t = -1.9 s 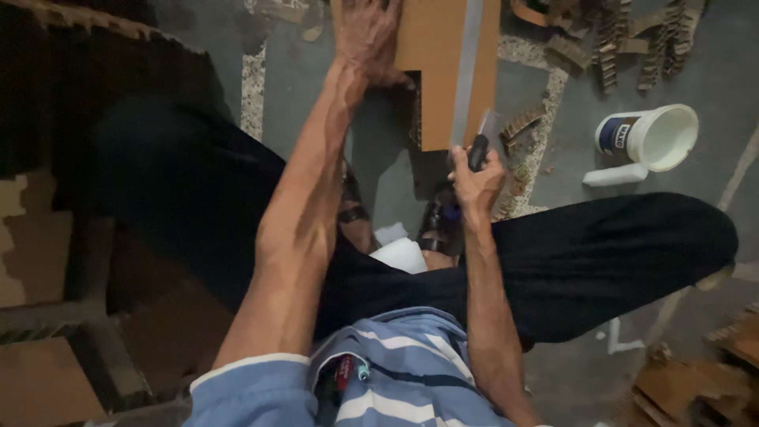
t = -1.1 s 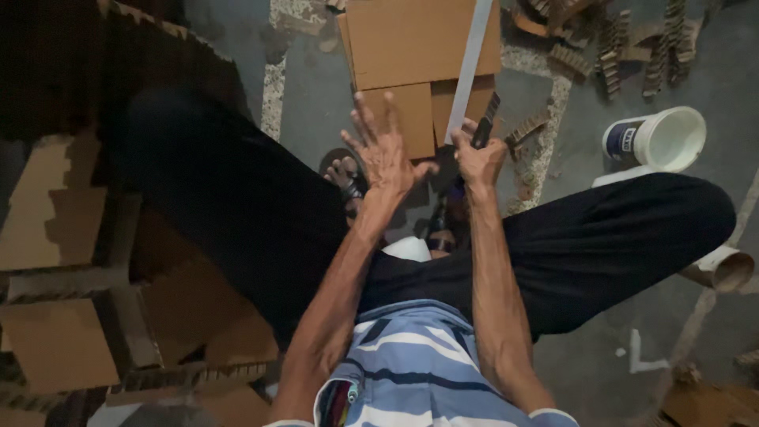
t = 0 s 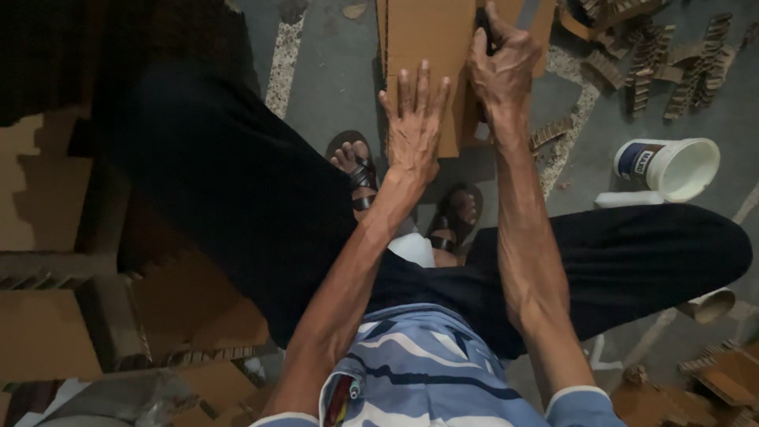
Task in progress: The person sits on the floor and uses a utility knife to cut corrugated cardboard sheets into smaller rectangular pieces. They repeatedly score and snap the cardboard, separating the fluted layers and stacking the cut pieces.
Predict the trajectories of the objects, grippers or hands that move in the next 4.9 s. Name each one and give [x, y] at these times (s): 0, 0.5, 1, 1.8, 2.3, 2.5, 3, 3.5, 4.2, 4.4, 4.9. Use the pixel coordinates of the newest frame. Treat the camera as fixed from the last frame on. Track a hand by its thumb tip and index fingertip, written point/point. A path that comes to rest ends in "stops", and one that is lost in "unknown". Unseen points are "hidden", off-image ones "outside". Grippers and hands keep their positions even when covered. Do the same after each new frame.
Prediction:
black-handled utility knife: [485, 31] [488, 20] [490, 56] [494, 111] [498, 109] [489, 120] [486, 119] [488, 119] [489, 118] [501, 96] [492, 32]
steel ruler: [514, 50] [514, 50] [514, 50] [513, 47] [496, 67] [475, 71] [469, 72] [469, 74] [470, 72] [467, 77] [462, 77]
left hand: [424, 148]/[445, 78] [427, 139]/[447, 79] [430, 148]/[442, 77] [439, 156]/[439, 74] [455, 73]/outside [458, 76]/outside [461, 77]/[450, 7] [459, 74]/[445, 13] [459, 71]/[462, 6] [462, 73]/[468, 12] [461, 68]/[471, 15]
right hand: [483, 31]/[490, 6] [483, 10]/[496, 9] unknown

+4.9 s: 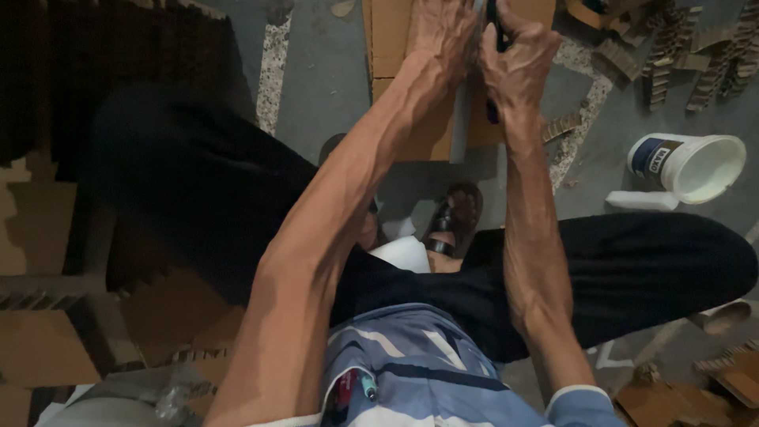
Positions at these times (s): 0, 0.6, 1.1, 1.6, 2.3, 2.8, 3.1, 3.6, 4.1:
black-handled utility knife: [495, 26] [497, 53] [496, 130] [518, 143] [525, 151] [494, 167] [488, 163] [497, 163] [506, 41]
steel ruler: [465, 74] [470, 76] [476, 69] [529, 54] [562, 71] [528, 124] [528, 121] [483, 144] [486, 137]
notched brown cardboard sheet: [460, 36] [460, 36] [460, 36] [460, 36] [479, 45] [473, 51] [458, 64] [409, 110] [409, 110]
left hand: [465, 63]/[474, 6] [461, 59]/[472, 5] [462, 75]/outside [431, 56]/[362, 10] [442, 172]/[459, 70] [440, 124]/[457, 62] [443, 117]/[458, 63] [442, 131]/[460, 66] [444, 125]/[465, 69]
right hand: [491, 27]/[500, 3] [500, 52]/[508, 32] [495, 133]/[501, 109] [490, 137]/[511, 130] [496, 146]/[519, 141] [472, 165]/[491, 156] [471, 165]/[482, 152] [480, 169]/[491, 150] [502, 32]/outside

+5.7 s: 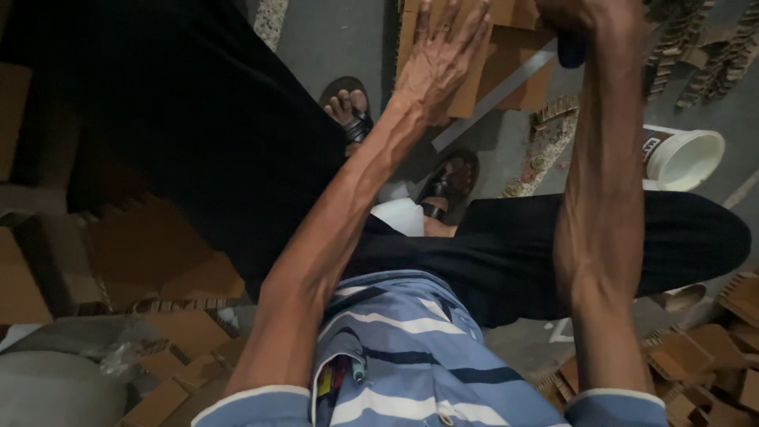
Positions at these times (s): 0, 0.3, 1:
black-handled utility knife: [568, 33] [563, 57] [561, 61]
left hand: [441, 80]/[488, 13] [431, 102]/[484, 18] [435, 83]/[488, 14]
right hand: outside [539, 9]/[550, 8] [539, 24]/[549, 21]

